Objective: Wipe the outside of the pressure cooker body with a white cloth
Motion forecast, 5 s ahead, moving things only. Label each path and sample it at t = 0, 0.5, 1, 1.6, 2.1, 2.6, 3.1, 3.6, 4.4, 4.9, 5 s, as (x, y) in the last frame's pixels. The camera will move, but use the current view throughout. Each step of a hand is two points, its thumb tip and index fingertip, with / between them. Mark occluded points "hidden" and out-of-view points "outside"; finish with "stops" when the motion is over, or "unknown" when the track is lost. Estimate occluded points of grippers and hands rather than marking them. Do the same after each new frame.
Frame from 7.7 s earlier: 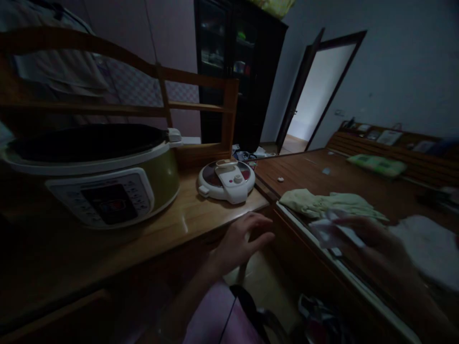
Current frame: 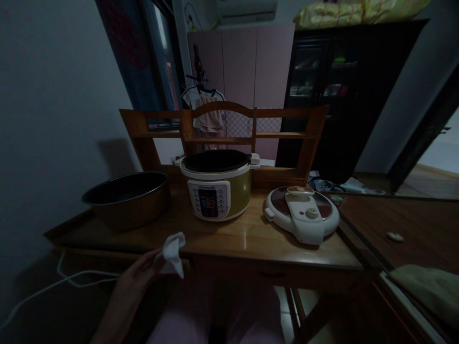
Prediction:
white cloth: (173, 254) (163, 253) (161, 255) (159, 257) (180, 233) (194, 227) (200, 233) (187, 232) (221, 193) (210, 205) (213, 201)
left hand: (167, 262)/(166, 252) (151, 258)/(155, 251) unknown

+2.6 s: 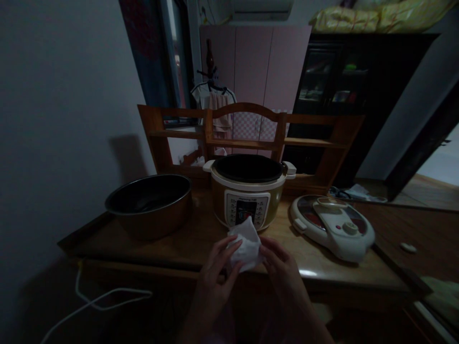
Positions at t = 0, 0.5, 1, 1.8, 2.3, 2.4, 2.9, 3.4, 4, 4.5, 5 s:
white cloth: (245, 245) (250, 251) (245, 253) (271, 207) (250, 217) (253, 213) (253, 216) (252, 213) (249, 214) (246, 216) (247, 220)
left hand: (238, 263)/(242, 243) (243, 252)/(237, 232) (255, 288)/(283, 261) (220, 227)/(214, 213) (220, 231)/(217, 220) (220, 231)/(217, 220) (220, 232)/(218, 222) (220, 233)/(218, 224) (220, 233)/(220, 226) stops
right hand: (260, 247)/(258, 240) (270, 249)/(266, 241) unknown

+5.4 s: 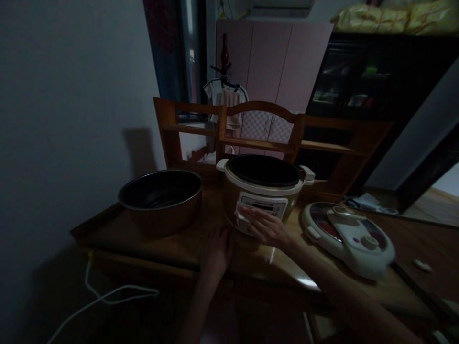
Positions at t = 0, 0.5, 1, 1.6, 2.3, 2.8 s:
white cloth: (247, 217) (261, 229) (291, 237) (307, 239) (308, 218) (279, 214)
left hand: (231, 236)/(232, 231) (228, 232)/(227, 219) (265, 236)/(271, 215) (248, 247)/(259, 229) (217, 220)/(214, 223) (218, 224)/(216, 216)
right hand: (254, 227)/(241, 221) (264, 243)/(254, 235) (299, 251)/(286, 238) (312, 242)/(310, 229) (309, 234)/(317, 216) (283, 236)/(276, 214)

